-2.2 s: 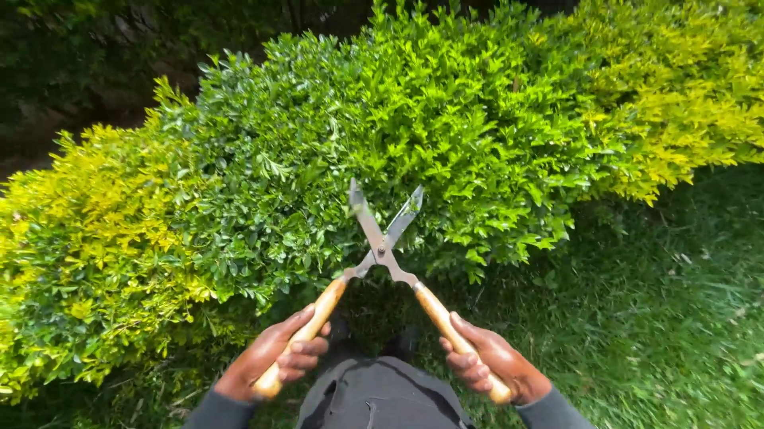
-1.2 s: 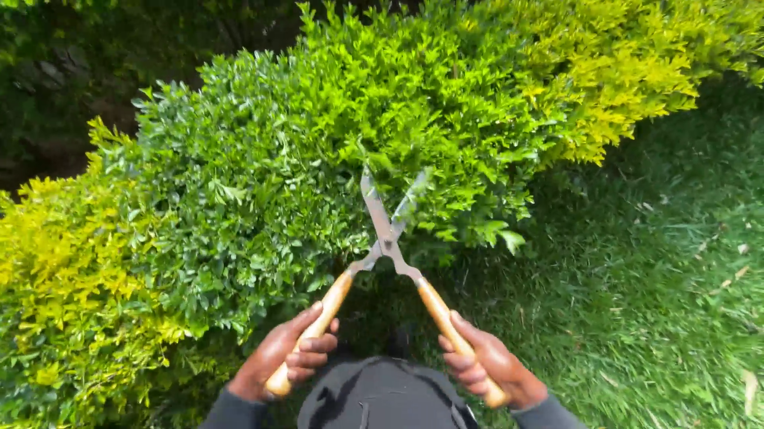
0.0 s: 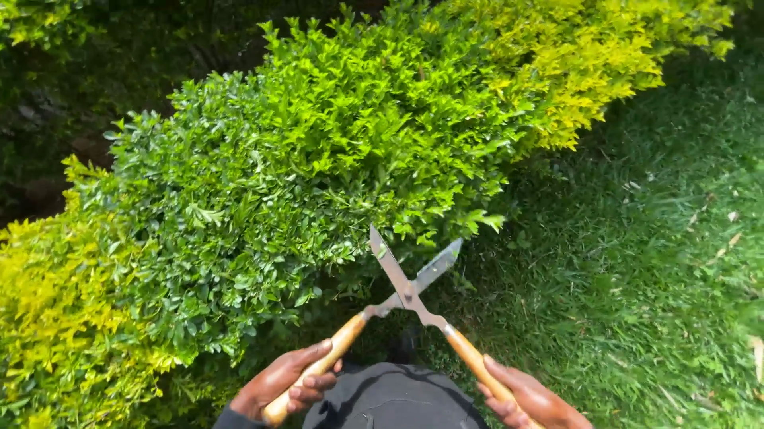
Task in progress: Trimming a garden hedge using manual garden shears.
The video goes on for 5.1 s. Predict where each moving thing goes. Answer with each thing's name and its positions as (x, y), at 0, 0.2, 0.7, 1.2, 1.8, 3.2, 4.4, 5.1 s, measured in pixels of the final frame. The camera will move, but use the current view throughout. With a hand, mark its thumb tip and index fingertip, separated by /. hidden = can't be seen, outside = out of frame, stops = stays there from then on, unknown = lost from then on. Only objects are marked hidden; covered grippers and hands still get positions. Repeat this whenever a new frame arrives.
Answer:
wooden-handled garden shears: (408, 297) (394, 257) (407, 245) (429, 267) (404, 247) (388, 232) (398, 197) (407, 209)
left hand: (331, 344)/(339, 367) (368, 328)/(380, 343) (367, 326)/(380, 343) (381, 319)/(387, 339) (376, 309)/(389, 325) (327, 300)/(342, 317) (362, 263)/(377, 275) (410, 295)/(433, 299)
right hand: (480, 360)/(480, 392) (432, 335)/(424, 362) (444, 329)/(430, 359) (469, 341)/(464, 370) (444, 316)/(433, 340) (464, 290)/(466, 323) (484, 228)/(489, 252) (494, 204)/(514, 223)

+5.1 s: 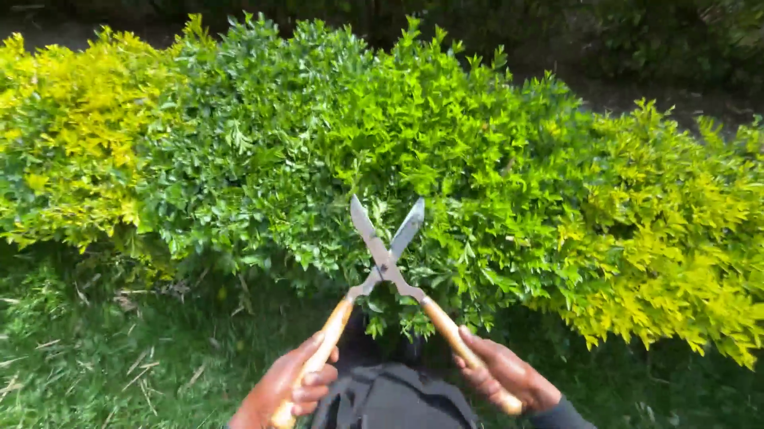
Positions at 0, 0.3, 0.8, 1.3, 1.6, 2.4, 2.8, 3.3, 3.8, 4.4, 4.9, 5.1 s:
wooden-handled garden shears: (386, 268) (369, 230) (346, 224) (360, 231) (375, 228) (373, 227) (361, 226) (337, 223) (341, 205) (341, 175) (329, 194) (309, 192)
left hand: (322, 337)/(336, 358) (357, 319)/(378, 329) (341, 307)/(362, 316) (333, 304)/(349, 315) (316, 303)/(335, 317) (347, 297)/(365, 308) (287, 288)/(302, 305) (247, 260)/(258, 278) (253, 235)/(260, 254) (274, 209)/(283, 228) (222, 219)/(230, 240) (222, 227)/(233, 244)
right hand: (459, 332)/(458, 364) (412, 309)/(402, 340) (391, 297)/(385, 328) (406, 300)/(396, 326) (427, 303)/(419, 336) (413, 295)/(405, 322) (429, 296)/(425, 324) (405, 292)/(396, 319) (397, 283)/(387, 313) (376, 250)/(363, 275) (388, 269)/(378, 301) (359, 258)/(352, 287)

